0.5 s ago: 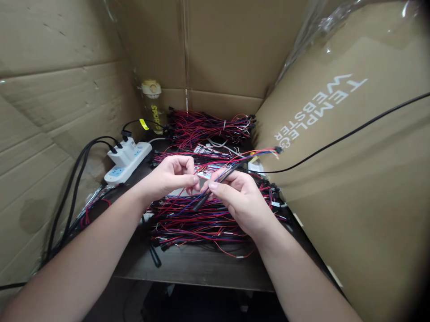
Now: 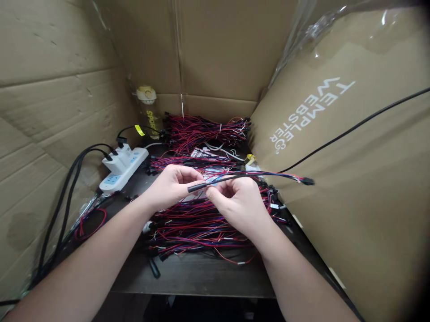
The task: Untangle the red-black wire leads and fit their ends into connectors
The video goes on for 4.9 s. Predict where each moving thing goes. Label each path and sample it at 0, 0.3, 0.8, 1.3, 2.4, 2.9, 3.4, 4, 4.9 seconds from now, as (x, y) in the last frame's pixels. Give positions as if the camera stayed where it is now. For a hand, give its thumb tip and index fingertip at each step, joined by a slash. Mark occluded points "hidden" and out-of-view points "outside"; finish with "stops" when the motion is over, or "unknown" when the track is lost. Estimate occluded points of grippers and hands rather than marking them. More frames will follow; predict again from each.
multicolored wire harness with black sleeve and connectors: (208, 183) (215, 180) (211, 181) (208, 183) (199, 178) (204, 178) (195, 169) (207, 184) (174, 179)
left hand: (211, 188)/(206, 187) (211, 181)/(207, 185) (208, 175)/(203, 178) (206, 177)/(204, 179) (180, 156)/(202, 175) (206, 183)/(205, 182) (200, 165)/(190, 178) (206, 191)/(202, 208) (187, 158)/(193, 174)
right hand: (206, 187)/(213, 201) (206, 187)/(211, 196) (211, 182)/(204, 174) (207, 181)/(203, 183) (203, 182)/(200, 193) (198, 192)/(206, 204) (196, 187)/(197, 198) (223, 162)/(220, 179) (187, 203)/(200, 209)

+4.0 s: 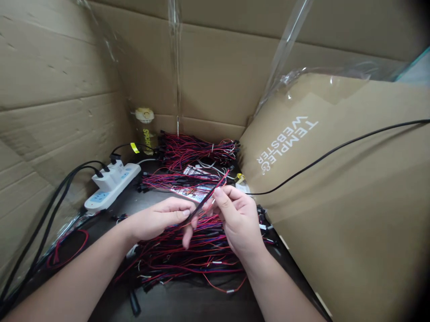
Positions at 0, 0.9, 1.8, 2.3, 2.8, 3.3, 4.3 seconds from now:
multicolored wire harness with black sleeve and connectors: (198, 207) (167, 203) (171, 203) (172, 206) (171, 210) (173, 207) (176, 215)
left hand: (197, 214)/(193, 232) (180, 184)/(186, 198) (190, 204)/(191, 214) (188, 210)/(197, 223) (189, 223)/(189, 226) (190, 211)/(185, 216) (188, 220)/(181, 229)
right hand: (213, 188)/(210, 203) (178, 228)/(190, 234) (174, 237)/(179, 240) (181, 224)/(181, 229) (177, 235)/(193, 237) (188, 223)/(195, 233) (187, 228)/(191, 237)

